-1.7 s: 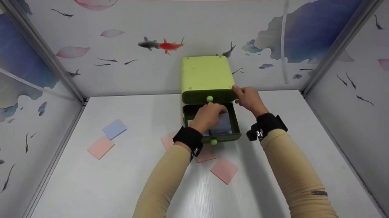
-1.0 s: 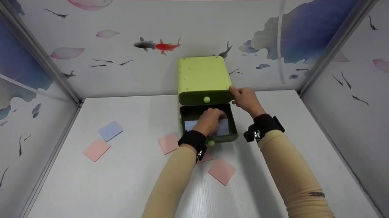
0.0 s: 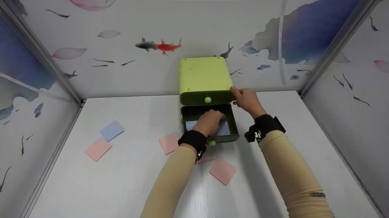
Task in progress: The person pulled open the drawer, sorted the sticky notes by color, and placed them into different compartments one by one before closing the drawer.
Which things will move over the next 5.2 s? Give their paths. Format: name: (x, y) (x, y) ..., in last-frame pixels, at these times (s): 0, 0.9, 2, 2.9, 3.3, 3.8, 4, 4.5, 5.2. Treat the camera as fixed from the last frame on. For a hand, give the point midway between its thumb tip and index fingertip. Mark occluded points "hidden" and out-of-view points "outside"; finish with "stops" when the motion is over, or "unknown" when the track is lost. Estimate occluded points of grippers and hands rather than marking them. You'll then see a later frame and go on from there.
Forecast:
blue sticky note pad: (112, 131) (112, 131) (112, 131) (111, 130) (120, 130) (127, 133) (127, 132) (130, 134) (133, 136)
left hand: (223, 124) (215, 121) (161, 121) (131, 134) (135, 135) (133, 131) (131, 132) (133, 135) (135, 136)

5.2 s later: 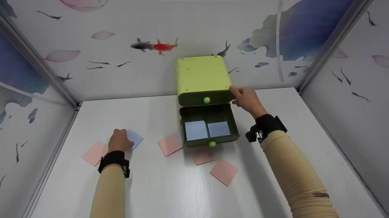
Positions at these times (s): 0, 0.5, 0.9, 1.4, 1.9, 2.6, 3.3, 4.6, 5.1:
blue sticky note pad: (131, 139) (132, 140) (134, 140) (134, 137) (140, 130) (160, 124) (192, 125) (199, 133) (199, 133)
left hand: (133, 139) (132, 134) (133, 131) (137, 126) (144, 119) (164, 112) (197, 113) (202, 123) (202, 118)

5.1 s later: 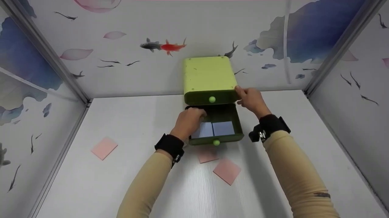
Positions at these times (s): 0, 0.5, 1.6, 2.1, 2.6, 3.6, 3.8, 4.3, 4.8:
dark green drawer with round knob: (214, 125) (214, 125) (214, 125) (214, 125) (213, 118) (210, 109) stops
left hand: (207, 117) (201, 111) (221, 149) (222, 147) (219, 136) (216, 115) (216, 115) (207, 113) (194, 111)
right hand: (238, 91) (238, 92) (238, 91) (238, 91) (239, 93) (239, 94) (239, 93) (238, 92) (243, 100)

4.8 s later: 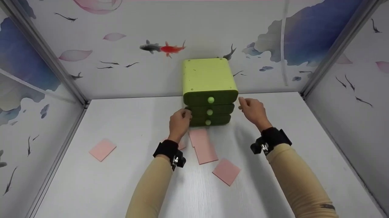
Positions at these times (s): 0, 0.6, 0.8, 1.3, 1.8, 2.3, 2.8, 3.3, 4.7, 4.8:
dark green drawer with round knob: (208, 121) (208, 121) (208, 121) (208, 121) (208, 119) (208, 120) (208, 119) (208, 121) (212, 132) (212, 132)
left hand: (193, 112) (194, 114) (196, 113) (192, 113) (188, 107) (188, 104) (188, 104) (188, 104) stops
right hand: (242, 101) (227, 129) (218, 130) (211, 130) (212, 126) (211, 126) (212, 126) (213, 130) (216, 151) (217, 152)

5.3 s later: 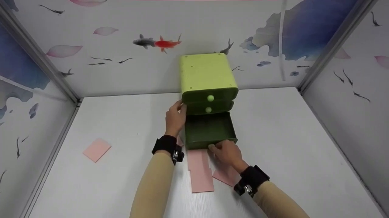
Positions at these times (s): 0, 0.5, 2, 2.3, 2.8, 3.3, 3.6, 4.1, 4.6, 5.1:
pink sticky note pad: (227, 174) (227, 174) (228, 174) (228, 173) (230, 174) (230, 171) (231, 163) (230, 143) (221, 124) (223, 130)
right hand: (216, 152) (220, 153) (228, 168) (230, 166) (232, 165) (232, 161) (232, 155) (231, 134) (220, 118) (220, 124)

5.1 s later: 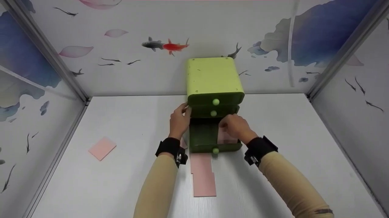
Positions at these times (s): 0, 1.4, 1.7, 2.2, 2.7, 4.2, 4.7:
right hand: (225, 128) (225, 129) (221, 133) (207, 155) (204, 174) (207, 185) (205, 181)

